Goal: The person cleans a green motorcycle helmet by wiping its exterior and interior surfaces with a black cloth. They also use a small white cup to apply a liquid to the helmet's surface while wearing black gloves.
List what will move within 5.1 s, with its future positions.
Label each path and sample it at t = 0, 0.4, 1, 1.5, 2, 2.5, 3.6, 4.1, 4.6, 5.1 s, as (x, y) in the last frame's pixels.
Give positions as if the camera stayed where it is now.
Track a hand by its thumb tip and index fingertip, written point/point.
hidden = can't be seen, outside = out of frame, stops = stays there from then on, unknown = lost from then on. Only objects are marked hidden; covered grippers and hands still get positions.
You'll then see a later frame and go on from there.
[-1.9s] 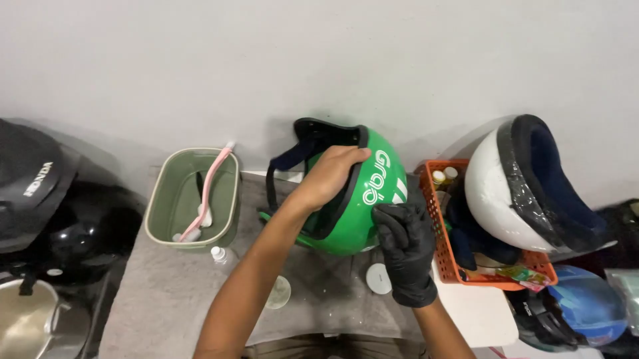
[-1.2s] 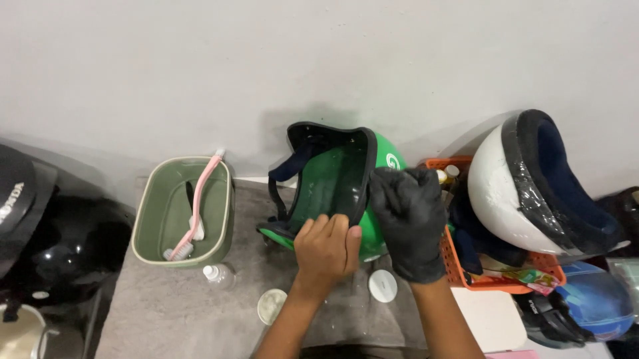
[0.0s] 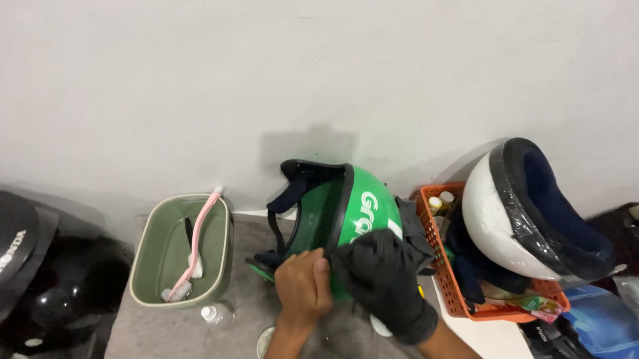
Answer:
small black cloth pad: (344, 254) (355, 259) (364, 220) (363, 221) (364, 233) (392, 176) (360, 230) (363, 234) (353, 209) (350, 242)
left hand: (321, 260)/(321, 276) (319, 260)/(325, 269) (335, 252)/(334, 274) (337, 250)/(337, 274) (334, 250)/(337, 269) (332, 252)/(337, 276) (330, 257)/(331, 275) (329, 256)/(332, 277) (330, 255)/(330, 277) (319, 255)/(323, 276)
right hand: (368, 215)/(373, 227) (347, 260)/(356, 263) (360, 217)/(366, 234) (348, 219)/(374, 244) (345, 231)/(374, 251) (385, 170)/(386, 171) (352, 239)/(362, 235) (356, 242)/(365, 244) (345, 205)/(363, 218) (341, 251)/(341, 241)

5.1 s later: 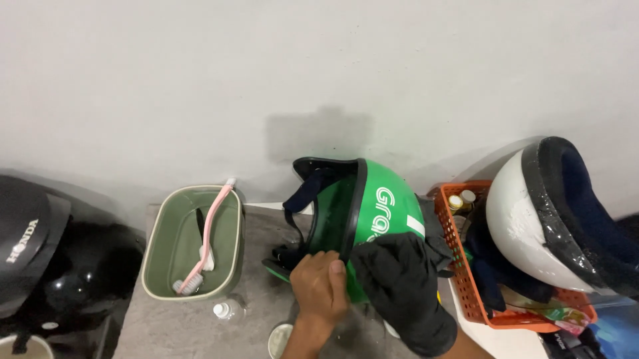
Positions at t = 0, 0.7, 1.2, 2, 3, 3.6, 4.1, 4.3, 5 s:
small black cloth pad: (367, 250) (404, 208) (373, 253) (389, 251) (386, 228) (382, 231) (381, 248) (387, 235) (389, 252)
left hand: (334, 263)/(336, 282) (348, 261)/(347, 283) (345, 261)/(348, 284) (339, 265)/(340, 287) (343, 263)/(339, 284) (341, 265)/(339, 284) (337, 264)/(338, 284) (345, 266)/(344, 283) (343, 260)/(342, 283)
right hand: (358, 260)/(358, 249) (397, 222)/(391, 205) (367, 263)/(366, 256) (381, 261)/(382, 251) (378, 240)/(385, 236) (375, 232)/(387, 249) (373, 261)/(374, 257) (380, 238)/(407, 259) (378, 259)/(378, 268)

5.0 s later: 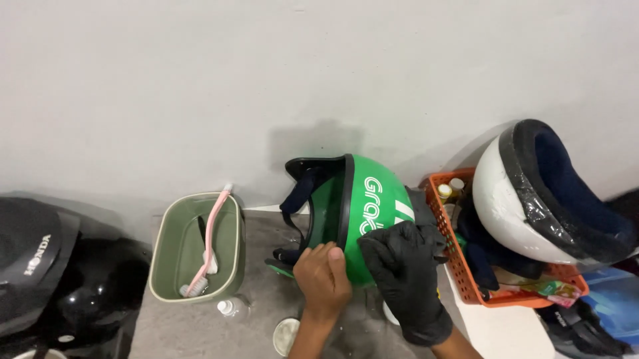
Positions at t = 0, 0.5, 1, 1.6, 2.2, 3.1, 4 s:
small black cloth pad: (373, 238) (377, 179) (364, 238) (370, 197) (407, 226) (396, 208) (400, 192)
left hand: (333, 250)/(334, 273) (336, 253)/(338, 276) (334, 253)/(338, 271) (330, 255)/(334, 277) (318, 259)/(322, 283) (332, 254)/(334, 278) (329, 257)/(330, 279)
right hand: (363, 245)/(365, 255) (369, 181)/(388, 200) (354, 254)/(356, 248) (365, 200)/(383, 220) (408, 233)/(406, 224) (391, 208)/(407, 232) (389, 191)/(399, 198)

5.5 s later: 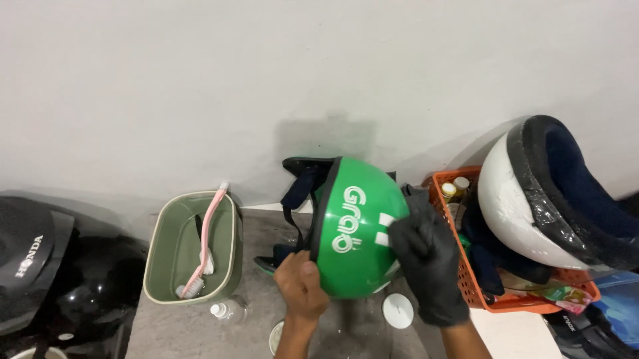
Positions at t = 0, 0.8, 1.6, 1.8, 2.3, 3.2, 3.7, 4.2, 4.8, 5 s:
green Grab motorcycle helmet: (347, 226) (382, 262) (358, 244) (356, 245) (342, 240) (325, 246) (325, 246) (325, 246) (328, 237) (327, 236)
small black cloth pad: (403, 229) (482, 272) (439, 272) (442, 261) (418, 280) (420, 288) (418, 237) (377, 212) (362, 199) (356, 187)
left hand: (306, 265)/(309, 283) (289, 233)/(307, 241) (275, 202)/(271, 194) (293, 256)/(278, 239) (272, 225)/(271, 202) unknown
right hand: (397, 228)/(416, 251) (512, 282)/(496, 269) (448, 277)/(433, 264) (453, 265)/(441, 262) (416, 286)/(410, 291) (420, 295)/(415, 285) (417, 246)/(409, 246) (369, 220)/(365, 212) (354, 206)/(360, 208) (349, 199)/(375, 198)

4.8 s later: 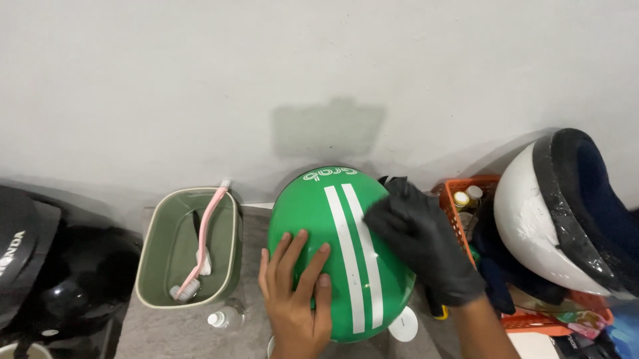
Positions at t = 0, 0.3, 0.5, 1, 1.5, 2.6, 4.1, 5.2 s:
green Grab motorcycle helmet: (342, 254) (342, 253) (342, 253) (344, 258) (350, 256) (347, 253) (408, 273) (369, 241)
small black cloth pad: (379, 212) (374, 200) (378, 204) (422, 167) (403, 195) (398, 182) (477, 171) (421, 212)
left hand: (322, 277)/(328, 251) (321, 277)/(327, 251) (321, 278)/(328, 252) (320, 279)/(327, 253) (319, 281)/(326, 254) (314, 300)/(265, 259) (369, 260)/(369, 257) (355, 227)/(360, 208)
right hand: (371, 220)/(377, 222) (365, 212)/(395, 213) (368, 214)/(381, 220) (413, 165)/(411, 169) (399, 195)/(390, 187) (389, 184)/(386, 187) (462, 173)/(467, 166) (405, 219)/(411, 207)

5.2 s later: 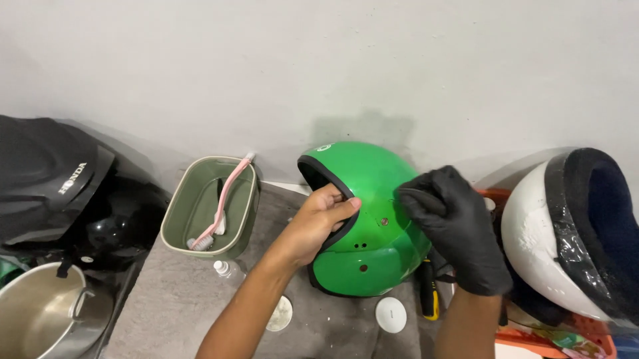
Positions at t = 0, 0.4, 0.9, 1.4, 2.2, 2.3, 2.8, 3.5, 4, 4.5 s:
green Grab motorcycle helmet: (367, 219) (367, 219) (382, 227) stops
small white cup: (281, 313) (281, 313) (281, 313) (278, 314) (363, 189) (367, 189) (375, 197) (307, 303) (405, 179) (412, 152)
small black cloth pad: (416, 195) (419, 189) (419, 189) (421, 189) (396, 192) (391, 189) (400, 191) (439, 170) (457, 168) (421, 165)
left hand: (355, 204)/(364, 189) (359, 267)/(344, 261) (282, 278)/(274, 265) (300, 332)/(273, 306) (359, 200)/(351, 167) (359, 201)/(354, 167) (361, 213)/(352, 176) (323, 317)/(299, 290) (406, 206)/(387, 160) (391, 179)/(407, 136)
right hand: (401, 199)/(409, 190) (406, 189)/(408, 190) (407, 189)/(407, 188) (409, 190)/(409, 190) (389, 204)/(384, 184) (382, 201)/(379, 183) (394, 196)/(390, 186) (433, 157)/(428, 166) (464, 176)/(455, 149) (407, 173)/(408, 163)

